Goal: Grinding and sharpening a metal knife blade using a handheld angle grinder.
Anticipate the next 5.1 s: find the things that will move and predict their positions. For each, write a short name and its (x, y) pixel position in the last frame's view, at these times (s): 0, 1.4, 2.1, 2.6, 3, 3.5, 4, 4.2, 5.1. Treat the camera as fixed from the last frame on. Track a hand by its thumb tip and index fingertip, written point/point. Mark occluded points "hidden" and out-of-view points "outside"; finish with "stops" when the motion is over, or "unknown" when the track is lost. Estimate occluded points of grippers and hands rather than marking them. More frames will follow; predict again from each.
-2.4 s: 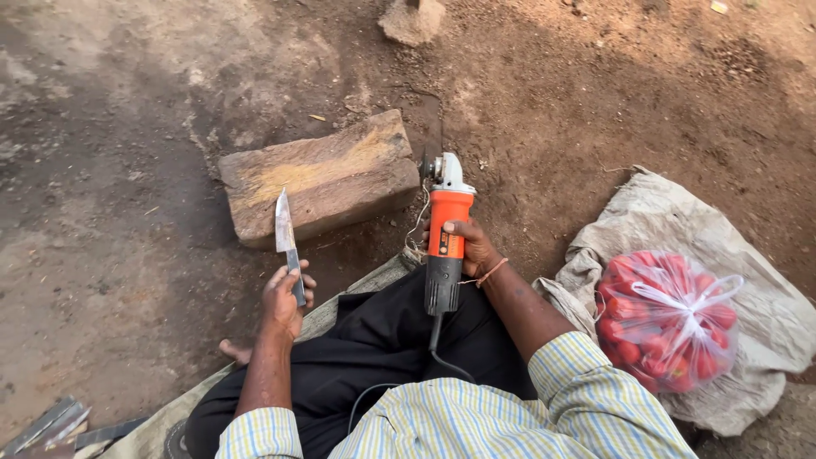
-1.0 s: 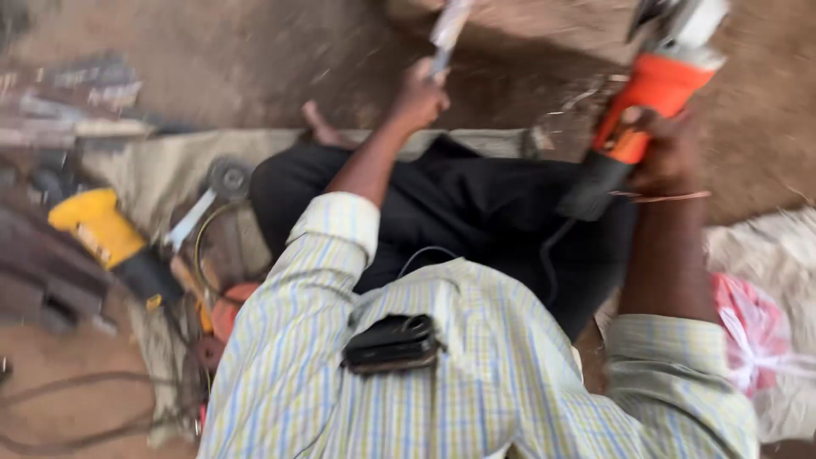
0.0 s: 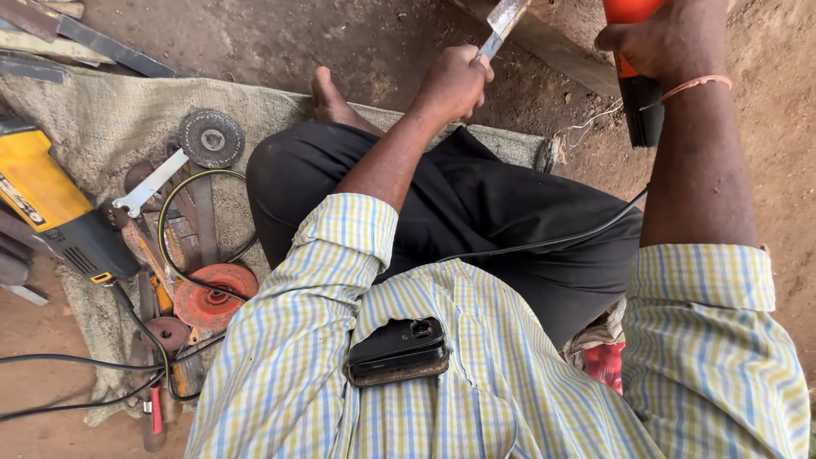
steel knife blade: (501, 24) (504, 25) (502, 23) (501, 34) (502, 27) (497, 38) (484, 54) (497, 42) (494, 38)
orange angle grinder: (636, 32) (618, 23) (604, 22) (585, 38) (573, 39) (572, 45) (554, 53) (570, 40) (568, 31)
left hand: (482, 58)/(488, 75) (488, 61)/(481, 71) (489, 58)/(481, 68) (490, 55)/(484, 64) (492, 50)/(486, 59) (491, 65)/(484, 71) (474, 82)/(471, 93) (479, 78)/(475, 93) (483, 75)/(480, 81)
right hand: (598, 45)/outside (586, 54)/outside (577, 57)/outside (560, 72)/(615, 5) (553, 81)/(605, 16) (545, 92)/(587, 33) (547, 88)/(578, 48) (561, 79)/(595, 38) (555, 77)/(588, 42)

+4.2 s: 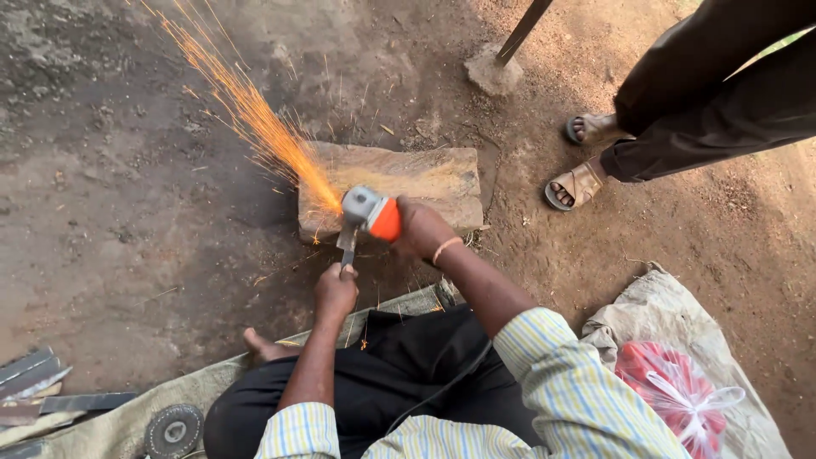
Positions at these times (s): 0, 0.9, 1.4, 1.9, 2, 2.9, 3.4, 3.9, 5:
steel knife blade: (348, 240) (346, 237) (340, 233) (341, 230) (341, 227) (340, 239) (352, 237) (325, 233) (339, 233)
orange angle grinder: (386, 221) (387, 213) (389, 205) (394, 202) (396, 196) (384, 211) (388, 203) (395, 193) (393, 190)
right hand: (396, 243)/(401, 212) (397, 241)/(403, 212) (388, 236)/(396, 192) (391, 230)/(400, 190) (393, 224)/(401, 185) (385, 239)/(389, 195) (393, 230)/(397, 194) (391, 216)/(398, 178) (393, 218)/(402, 176)

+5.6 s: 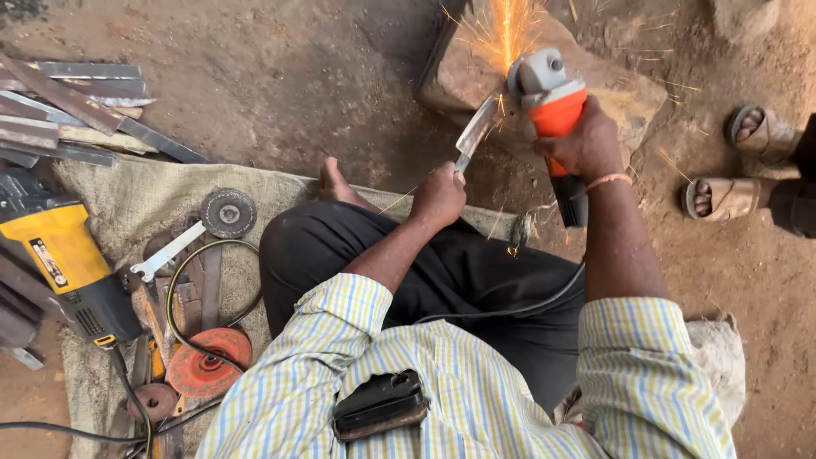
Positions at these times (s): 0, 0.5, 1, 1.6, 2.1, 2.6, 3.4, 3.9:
steel knife blade: (474, 131) (476, 128) (477, 131) (473, 128) (479, 124) (473, 131) (475, 121) (447, 112)
orange angle grinder: (557, 120) (551, 119) (553, 124) (537, 131) (562, 118) (555, 133) (618, 175) (644, 207)
left hand: (461, 174)/(457, 176) (462, 171)/(456, 173) (462, 169)/(457, 171) (462, 164)/(456, 165) (464, 163)/(458, 165) (458, 168)/(455, 170) (448, 151)/(446, 145) (406, 123)/(397, 118)
right hand: (538, 145)/(573, 105) (531, 151)/(569, 105) (532, 152)/(568, 111) (517, 163)/(553, 115) (539, 147)/(574, 107) (539, 164)/(564, 129) (590, 203)/(636, 160) (607, 231)/(641, 177)

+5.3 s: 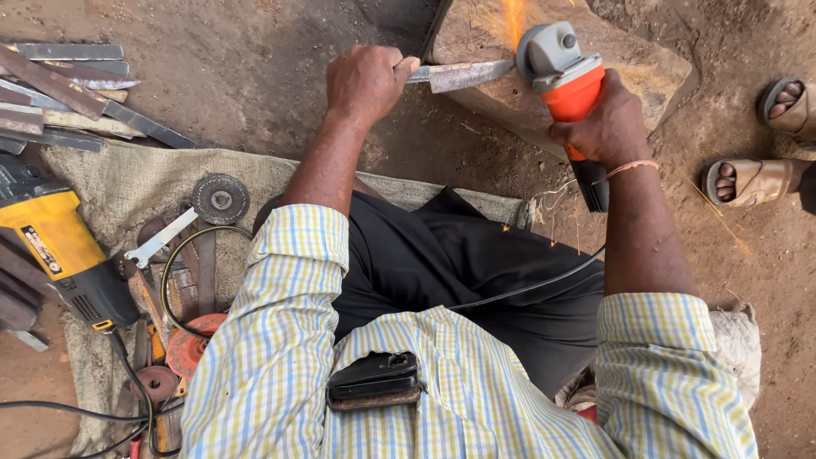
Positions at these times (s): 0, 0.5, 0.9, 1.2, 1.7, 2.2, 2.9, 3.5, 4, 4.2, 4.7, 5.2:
steel knife blade: (456, 75) (460, 79) (466, 86) (466, 73) (464, 73) (467, 81) (460, 82) (461, 79) (459, 80) (459, 81) (462, 88) (447, 92)
orange angle grinder: (574, 101) (566, 108) (566, 108) (573, 92) (570, 105) (578, 105) (570, 106) (584, 107) (571, 104) (575, 101) (572, 101) (551, 109)
left hand: (417, 62)/(395, 83) (421, 61)/(401, 78) (426, 73)/(406, 87) (421, 59)/(405, 76) (425, 61)/(402, 84) (432, 63)/(412, 81) (423, 68)/(399, 91) (421, 66)/(400, 88) (421, 68)/(400, 90) (420, 68)/(398, 91) (420, 74)/(403, 88) (409, 81)/(390, 95)
right hand: (551, 132)/(590, 88) (547, 136)/(580, 93) (548, 145)/(589, 106) (560, 127)/(590, 93) (550, 136)/(596, 93) (552, 137)/(598, 94) (546, 138)/(587, 95) (562, 136)/(602, 90) (551, 134)/(589, 90) (550, 136)/(589, 90) (561, 127)/(581, 100) (538, 135)/(566, 103)

